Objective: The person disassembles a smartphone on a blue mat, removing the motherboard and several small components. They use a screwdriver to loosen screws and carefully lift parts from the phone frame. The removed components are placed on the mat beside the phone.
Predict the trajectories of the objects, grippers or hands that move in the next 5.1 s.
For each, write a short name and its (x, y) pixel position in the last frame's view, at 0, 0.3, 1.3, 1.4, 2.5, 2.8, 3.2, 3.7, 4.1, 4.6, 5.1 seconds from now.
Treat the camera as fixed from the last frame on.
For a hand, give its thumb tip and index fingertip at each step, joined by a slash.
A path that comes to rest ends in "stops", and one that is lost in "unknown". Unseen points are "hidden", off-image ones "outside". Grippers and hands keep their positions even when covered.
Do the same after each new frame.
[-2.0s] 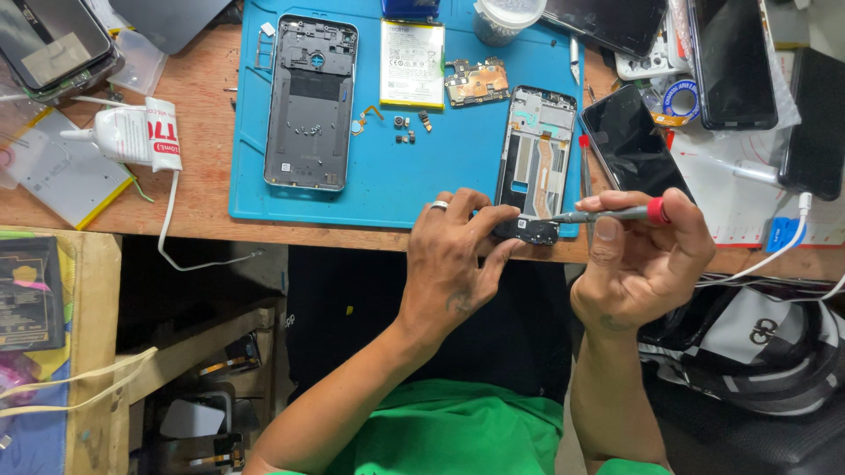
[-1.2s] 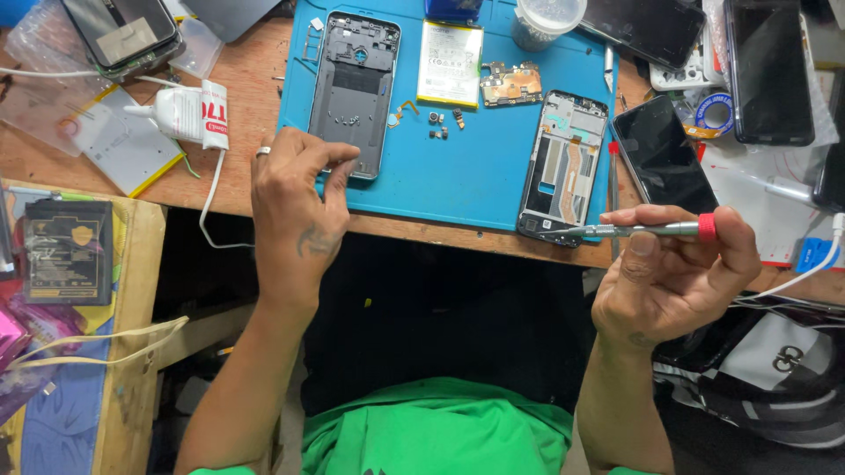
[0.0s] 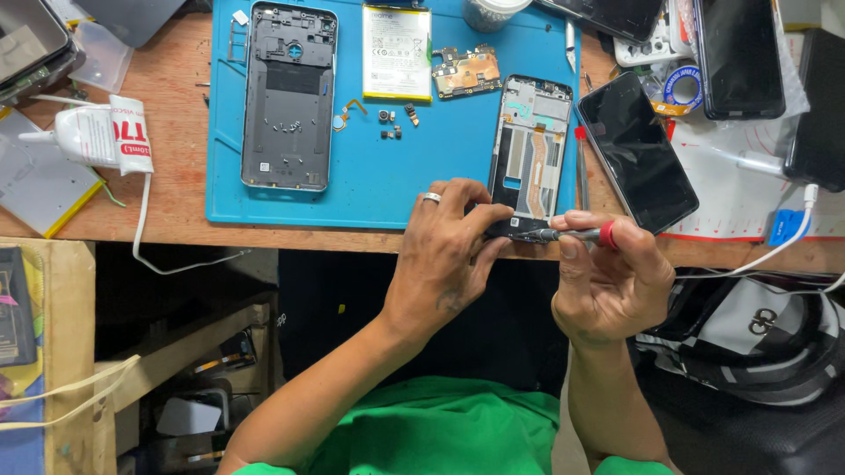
silver screwdriver with red cap: (576, 235) (569, 233) (575, 228) (566, 235) (561, 236) (581, 232) (591, 239) (635, 231) (633, 228) (592, 236) (578, 235)
left hand: (503, 244)/(506, 212) (502, 243)/(505, 211) (501, 241)/(504, 211) (501, 241)/(503, 211) (499, 243)/(500, 212) (501, 245)/(503, 212) (494, 233)/(493, 223) (276, 164)/(268, 151) (309, 165)/(302, 149) (517, 246)/(519, 207) (512, 242)/(511, 210)
right hand: (566, 242)/(622, 223) (549, 241)/(613, 224) (576, 238)/(624, 216) (563, 245)/(618, 223) (544, 244)/(603, 223) (578, 236)/(642, 217) (596, 242)/(670, 233) (636, 230)/(723, 223) (633, 229)/(712, 221) (584, 239)/(646, 222) (564, 243)/(622, 226)

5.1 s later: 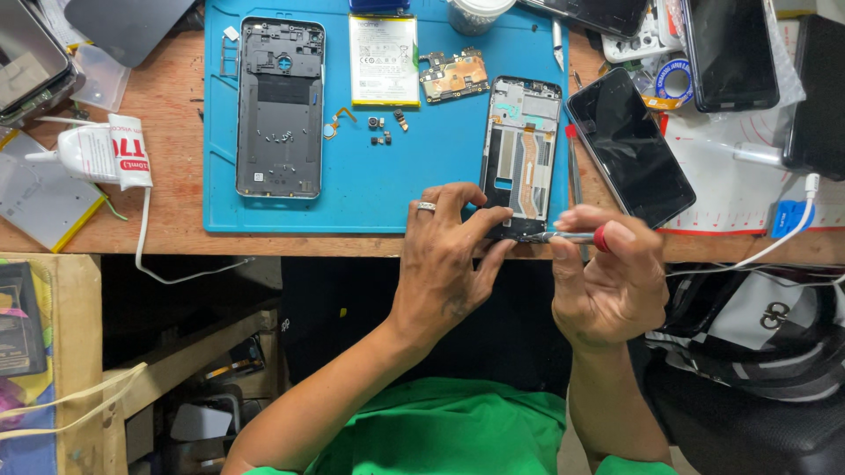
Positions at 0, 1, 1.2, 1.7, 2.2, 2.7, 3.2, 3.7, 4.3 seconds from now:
silver screwdriver with red cap: (570, 237) (558, 242) (559, 243) (560, 248) (561, 249) (579, 242) (608, 248) (610, 245) (609, 232)
left hand: (506, 246)/(505, 213) (503, 246)/(501, 214) (506, 248)/(501, 215) (505, 246)/(501, 214) (506, 246)/(502, 214) (507, 248)/(504, 213) (457, 243)/(456, 233) (260, 160)/(260, 154) (411, 236)/(406, 202)
right hand: (558, 245)/(613, 228) (564, 249)/(606, 227) (571, 250)/(609, 229) (567, 257)/(607, 234) (566, 248)/(607, 226) (584, 240)/(641, 227) (617, 245)/(691, 231) (620, 240)/(690, 228) (618, 231)/(690, 220)

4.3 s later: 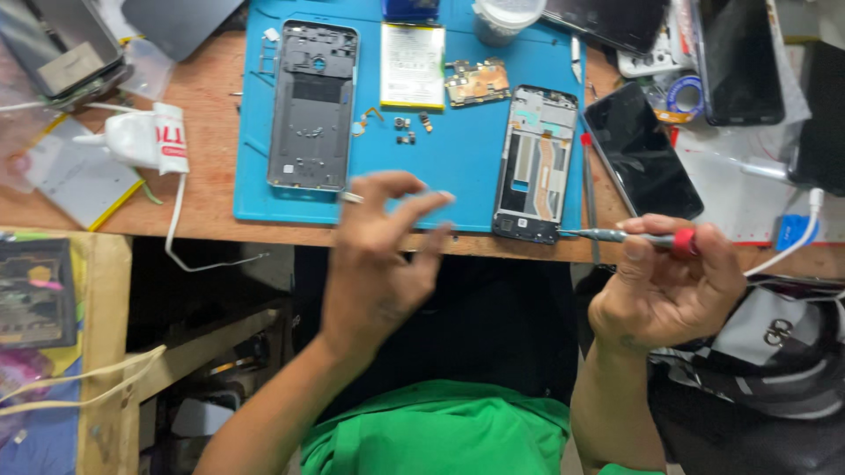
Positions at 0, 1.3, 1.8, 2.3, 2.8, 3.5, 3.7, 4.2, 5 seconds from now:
silver screwdriver with red cap: (629, 237) (594, 235) (585, 245) (592, 241) (596, 238) (625, 235) (620, 238) (635, 240) (639, 232)
left hand: (440, 230)/(438, 197) (533, 248)/(530, 217) (531, 245)/(529, 215) (530, 244)/(528, 215) (531, 245)/(529, 216) (533, 248)/(530, 216) (537, 247)/(532, 227) (361, 179)/(358, 169) (542, 256)/(538, 218)
right hand: (638, 237)/(708, 228) (568, 237)/(622, 224) (579, 250)/(619, 237) (607, 249)/(636, 233) (594, 251)/(647, 229) (610, 238)/(693, 224) (610, 237)/(700, 226) (623, 237)/(725, 229) (619, 231)/(703, 222)

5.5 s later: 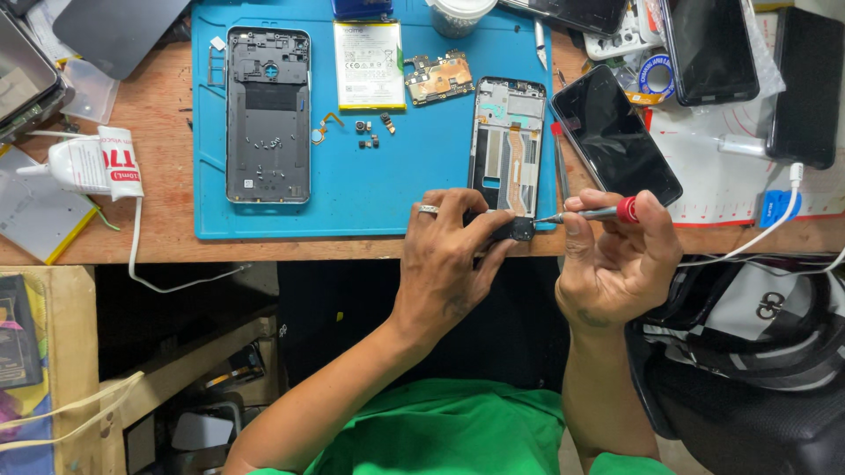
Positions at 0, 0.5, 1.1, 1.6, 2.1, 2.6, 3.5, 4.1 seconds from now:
silver screwdriver with red cap: (588, 215) (577, 213) (582, 219) (578, 223) (582, 220) (576, 224) (591, 222) (590, 235)
right hand: (570, 216)/(648, 196) (551, 216)/(609, 194) (574, 217)/(624, 195) (567, 224)/(616, 199) (580, 224)/(614, 205) (565, 233)/(610, 206) (588, 224)/(652, 206) (592, 238)/(666, 224)

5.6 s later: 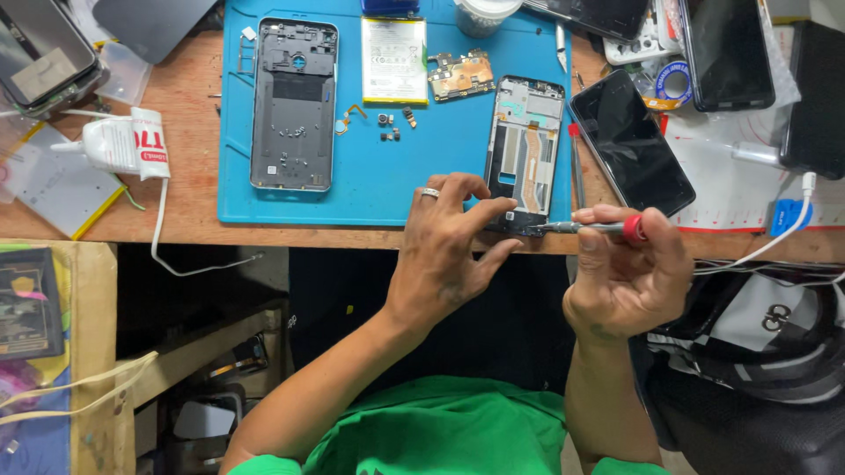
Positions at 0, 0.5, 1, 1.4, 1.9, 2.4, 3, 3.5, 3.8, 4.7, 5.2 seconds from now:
silver screwdriver with red cap: (591, 228) (594, 230) (595, 221) (599, 224) (577, 228) (585, 225) (592, 225) (614, 226) (592, 226) (536, 57) (522, 57)
left hand: (510, 246)/(507, 203) (508, 238)/(503, 204) (504, 238)/(501, 204) (505, 240)/(499, 206) (504, 240)/(497, 208) (505, 240)/(498, 208) (504, 240)/(500, 206) (504, 241)/(501, 203) (512, 244)/(506, 221) (284, 169)/(277, 145) (487, 232)/(476, 190)
right hand: (588, 231)/(656, 214) (587, 234)/(648, 214) (584, 222)/(648, 204) (577, 220)/(651, 210) (573, 229)/(619, 205) (594, 227)/(642, 202) (591, 228)/(647, 202) (608, 227)/(679, 210) (599, 227)/(676, 209) (554, 55)/(535, 38) (539, 53)/(523, 36)

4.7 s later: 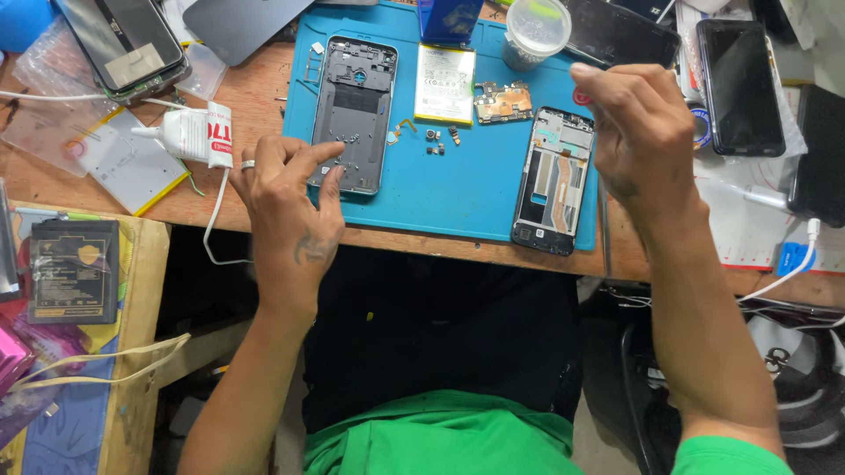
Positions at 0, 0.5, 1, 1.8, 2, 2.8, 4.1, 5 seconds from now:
silver screwdriver with red cap: (584, 95) (560, 95) (556, 95) hidden hidden (597, 90) stops
phone frame with copper flex cable: (554, 181) (554, 181) (554, 181) (564, 165) (574, 161) (541, 167) (543, 172) (558, 182)
left hand: (343, 173)/(340, 151) (522, 248)/(515, 207) (534, 256)/(527, 228) (530, 250)/(533, 221) (543, 250)/(533, 190) (522, 187)/(530, 187) (522, 193)/(527, 198) (531, 208)/(534, 203)
right hand: (596, 96)/(583, 79) (575, 94)/(562, 78) (580, 92)/(567, 92) (577, 199)/(614, 160) (589, 197)/(622, 161) (564, 253)/(596, 234) (549, 268)/(573, 231) (537, 277)/(566, 247)

